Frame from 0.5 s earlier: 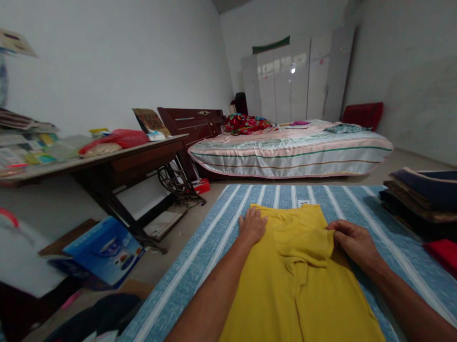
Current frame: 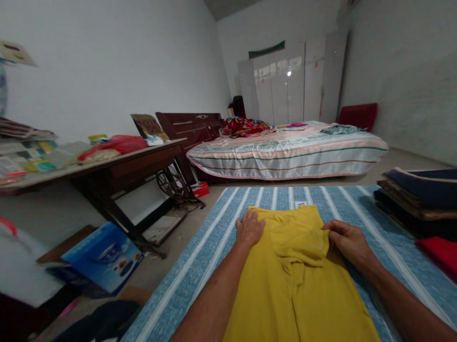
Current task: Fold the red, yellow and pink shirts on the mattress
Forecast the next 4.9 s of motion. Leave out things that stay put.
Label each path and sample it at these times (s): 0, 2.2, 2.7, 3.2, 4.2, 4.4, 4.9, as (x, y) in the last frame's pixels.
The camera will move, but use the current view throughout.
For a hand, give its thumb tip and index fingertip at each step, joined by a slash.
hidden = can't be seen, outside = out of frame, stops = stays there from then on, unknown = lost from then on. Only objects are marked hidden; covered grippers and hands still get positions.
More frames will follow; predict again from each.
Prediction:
left hand: (263, 219)/(258, 214) (254, 204)/(253, 204) (253, 206)/(253, 204) (252, 206)/(252, 208) (260, 221)/(259, 212) (263, 221)/(259, 212) (269, 221)/(266, 214)
right hand: (330, 236)/(325, 236) (330, 233)/(326, 231) (329, 231)/(326, 229) (329, 231)/(324, 229) (329, 221)/(327, 218) (328, 226)/(323, 221) (328, 223)/(325, 222)

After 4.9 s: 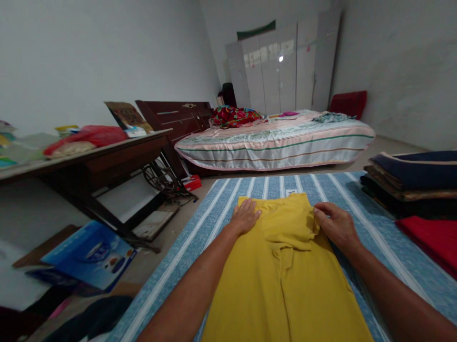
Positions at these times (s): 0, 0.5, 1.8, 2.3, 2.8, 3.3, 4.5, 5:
yellow shirt: (283, 277) (282, 277) (286, 278) (287, 286) (294, 305) outside outside (280, 335)
left hand: (259, 212)/(256, 204) (262, 217)/(257, 207) (277, 264)/(269, 241) (278, 263)/(269, 240) outside/(281, 330) outside unknown
right hand: (316, 210)/(313, 209) (309, 218)/(315, 221) (310, 219)/(314, 224) (314, 217)/(314, 215) (319, 215)/(318, 214) (348, 262)/(340, 251) outside (357, 292)/(349, 279)

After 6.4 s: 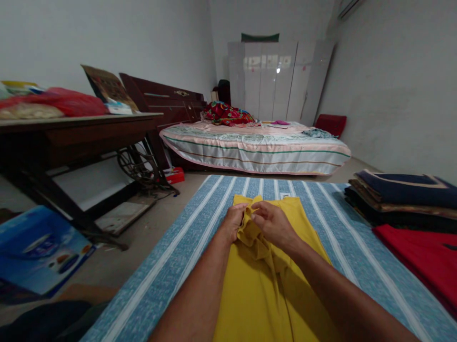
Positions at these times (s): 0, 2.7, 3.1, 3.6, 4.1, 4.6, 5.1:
yellow shirt: (275, 276) (274, 285) (277, 283) (277, 282) (298, 290) (294, 286) (297, 287)
left hand: (252, 209)/(254, 205) (242, 199)/(245, 198) (248, 205)/(253, 202) (249, 206)/(254, 204) (251, 205)/(253, 202) (260, 196)/(259, 198) (281, 199)/(278, 200)
right hand: (257, 216)/(254, 212) (286, 217)/(294, 209) (302, 218)/(298, 212) (298, 235)/(290, 233) (376, 227)/(374, 228) (277, 251)/(277, 228) (298, 217)/(299, 210)

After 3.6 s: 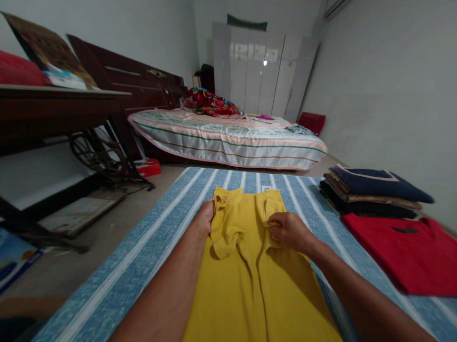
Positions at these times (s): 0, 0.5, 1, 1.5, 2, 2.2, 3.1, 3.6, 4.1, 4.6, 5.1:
yellow shirt: (253, 276) (273, 281) (269, 277) (270, 278) (267, 277) (268, 277) (270, 280) stops
left hand: (229, 201)/(234, 198) (231, 200)/(233, 196) (240, 190)/(239, 193) (261, 193)/(258, 194) (261, 219)/(255, 207) (266, 219)/(257, 205) (267, 218)/(265, 207) (253, 244)/(252, 245) (248, 247)/(253, 243) (243, 251)/(244, 258) (245, 244)/(245, 250)
right hand: (275, 228)/(269, 226) (343, 217)/(342, 218) (255, 245)/(255, 222) (277, 210)/(278, 204) (286, 212)/(287, 197) (283, 204)/(286, 197) (294, 210)/(288, 205) (263, 243)/(258, 243) (259, 247)/(259, 253) (265, 238)/(256, 241) (267, 256)/(264, 256)

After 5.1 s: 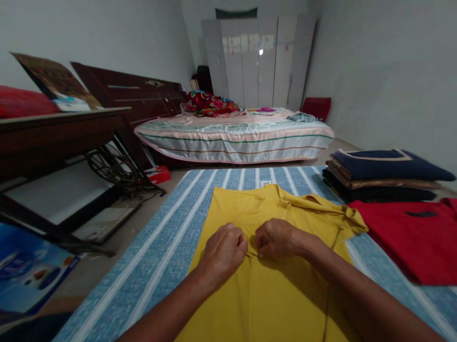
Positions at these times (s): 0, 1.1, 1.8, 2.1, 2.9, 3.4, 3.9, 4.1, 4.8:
left hand: (241, 242)/(242, 248) (271, 212)/(264, 204) (285, 222)/(277, 214) (289, 225)/(281, 212) (268, 210)/(273, 202) (269, 206)/(274, 204) (269, 206)/(274, 203) (269, 206)/(275, 203) (273, 214)/(277, 207)
right hand: (263, 252)/(262, 253) (295, 201)/(293, 204) (308, 196)/(308, 199) (310, 190)/(308, 185) (291, 213)/(286, 214) (288, 244)/(281, 245) (281, 252)/(281, 257) (281, 264)/(273, 259) (273, 260)/(274, 265)

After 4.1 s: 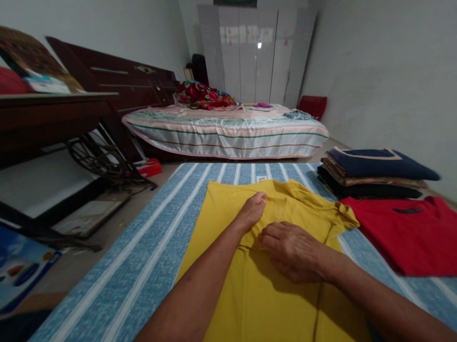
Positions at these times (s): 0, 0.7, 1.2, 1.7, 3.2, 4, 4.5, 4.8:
left hand: (264, 201)/(270, 198) (268, 210)/(272, 203) (256, 201)/(263, 197) (253, 210)/(259, 208) (242, 234)/(240, 239) (273, 230)/(261, 210) unknown
right hand: (275, 258)/(267, 254) (267, 254)/(268, 260) (263, 253)/(265, 259) (255, 260)/(256, 263) (258, 240)/(263, 243) (287, 200)/(285, 204) unknown

